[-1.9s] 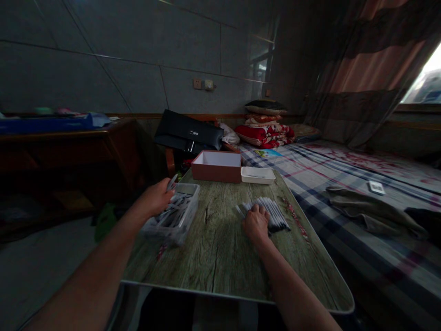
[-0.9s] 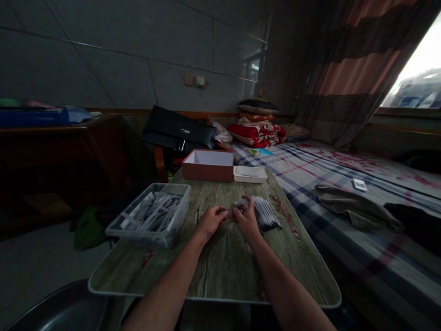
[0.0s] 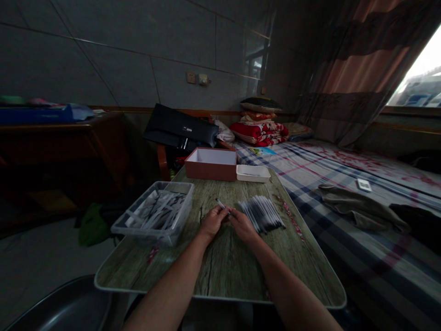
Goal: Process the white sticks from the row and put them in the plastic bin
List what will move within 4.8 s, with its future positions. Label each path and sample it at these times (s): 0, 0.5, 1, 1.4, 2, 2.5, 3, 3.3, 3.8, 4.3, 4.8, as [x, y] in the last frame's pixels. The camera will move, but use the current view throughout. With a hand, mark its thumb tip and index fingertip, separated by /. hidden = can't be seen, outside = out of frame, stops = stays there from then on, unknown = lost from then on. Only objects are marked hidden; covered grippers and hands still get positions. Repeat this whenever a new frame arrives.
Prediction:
white pen-like stick: [223, 206] [221, 206] [221, 206] [218, 205] [216, 228] [223, 210] [223, 210] [222, 210] [222, 210] [221, 208] [218, 208]
left hand: [229, 208]/[230, 211] [227, 207]/[228, 211] [226, 206]/[228, 211] [222, 204]/[223, 208] [228, 215]/[230, 214] [223, 206]/[225, 207] [220, 203]/[221, 206] stops
right hand: [229, 217]/[221, 211] [227, 215]/[219, 211] [227, 216]/[219, 212] [225, 216]/[222, 211] [234, 207]/[232, 212] [236, 205]/[235, 214] [229, 213]/[233, 213] [231, 209]/[231, 218] [230, 211]/[232, 218] stops

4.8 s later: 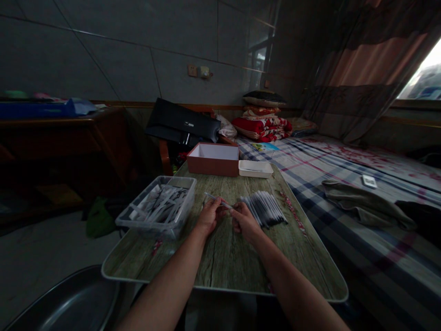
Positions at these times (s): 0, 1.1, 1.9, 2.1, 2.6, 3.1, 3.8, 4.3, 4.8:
white pen-like stick: [220, 202] [218, 200] [218, 200] [223, 205] [226, 215] [229, 219] [225, 196] [171, 172] hidden
left hand: [222, 197]/[223, 202] [221, 197]/[222, 203] [217, 203]/[222, 199] [224, 203]/[227, 204] [228, 211]/[233, 207] [232, 217]/[237, 210] [233, 206]/[232, 202] [168, 184]/[173, 180] [161, 188]/[169, 180]
right hand: [231, 207]/[234, 209] [230, 210]/[230, 215] [225, 232]/[227, 230] [224, 225]/[226, 224] [244, 211]/[245, 202] unknown

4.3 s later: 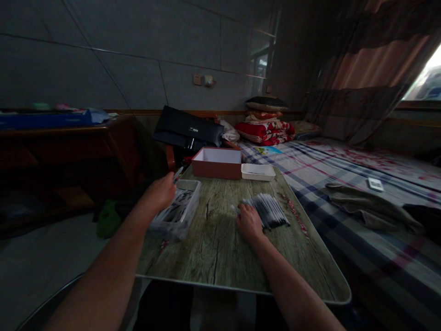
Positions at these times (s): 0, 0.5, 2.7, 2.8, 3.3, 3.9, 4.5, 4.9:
white pen-like stick: hidden [241, 205] [222, 212] [222, 221] [222, 220] [223, 208] stops
left hand: [175, 186]/[179, 183] [169, 189]/[175, 183] [221, 201]/[222, 203] [229, 206]/[229, 205] [230, 211]/[233, 212] [226, 204]/[227, 205] stops
right hand: [240, 216]/[238, 210] [240, 214]/[238, 202] [231, 211]/[229, 213] [238, 204]/[235, 210] [238, 205]/[240, 215] [241, 203]/[240, 213] [240, 205]/[241, 206] [241, 205]/[242, 209]

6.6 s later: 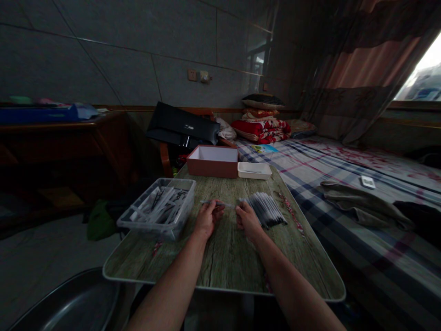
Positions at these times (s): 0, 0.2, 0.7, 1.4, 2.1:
white pen-like stick: [212, 203] [214, 205] [207, 210] [220, 214] [224, 213]
thin dark pen refill: [230, 207] [228, 210] [221, 225] hidden hidden
left hand: [216, 200]/[217, 202] [215, 200]/[216, 202] [206, 203]/[208, 200] [221, 204]/[222, 208] [230, 209]/[232, 211]
right hand: [234, 207]/[239, 210] [237, 211]/[237, 209] [235, 238]/[238, 235] [234, 209]/[235, 210] [250, 206]/[249, 207]

